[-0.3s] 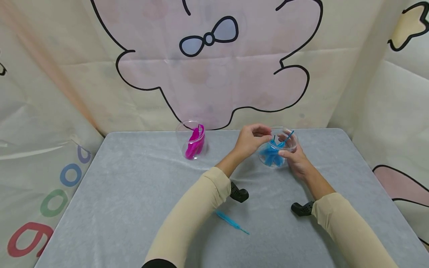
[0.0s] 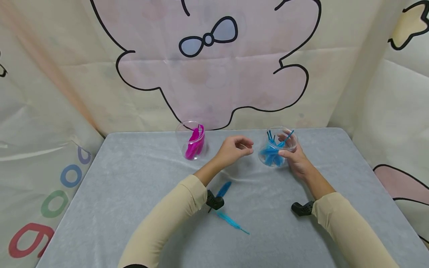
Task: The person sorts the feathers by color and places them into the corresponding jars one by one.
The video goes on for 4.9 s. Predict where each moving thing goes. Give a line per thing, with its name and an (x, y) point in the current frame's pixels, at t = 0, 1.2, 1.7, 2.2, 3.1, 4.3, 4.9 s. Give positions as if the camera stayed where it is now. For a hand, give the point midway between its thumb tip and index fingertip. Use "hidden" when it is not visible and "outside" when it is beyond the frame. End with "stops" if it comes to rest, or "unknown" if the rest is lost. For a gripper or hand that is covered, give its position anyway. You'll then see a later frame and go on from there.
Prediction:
dark blue feather: (221, 194) (221, 194) (219, 196) (226, 183) (247, 155) (268, 126) (270, 136)
left hand: (256, 148) (234, 182) (234, 181) (237, 166) (255, 137) (266, 109) (272, 119)

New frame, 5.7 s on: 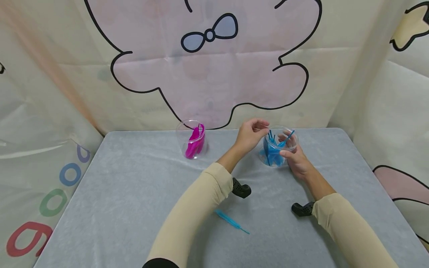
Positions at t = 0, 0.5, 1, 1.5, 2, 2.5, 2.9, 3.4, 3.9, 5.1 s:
light blue feather: (231, 221) (231, 221) (231, 221) (231, 221) (231, 221) (231, 222) (231, 224) (237, 211) (245, 196) (270, 148)
left hand: (272, 127) (262, 150) (244, 178) (233, 203) (231, 218) (230, 216) (232, 214) (234, 202) (240, 187) (260, 141)

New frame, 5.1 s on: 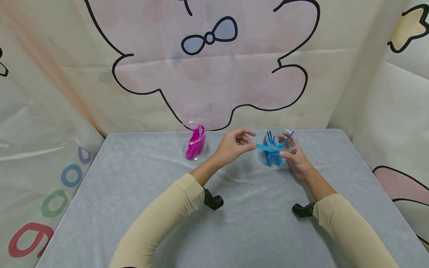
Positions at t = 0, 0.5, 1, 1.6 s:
light blue feather: (269, 149) (273, 140) (275, 141) (276, 145)
left hand: (259, 141) (266, 130) (273, 131) (280, 134)

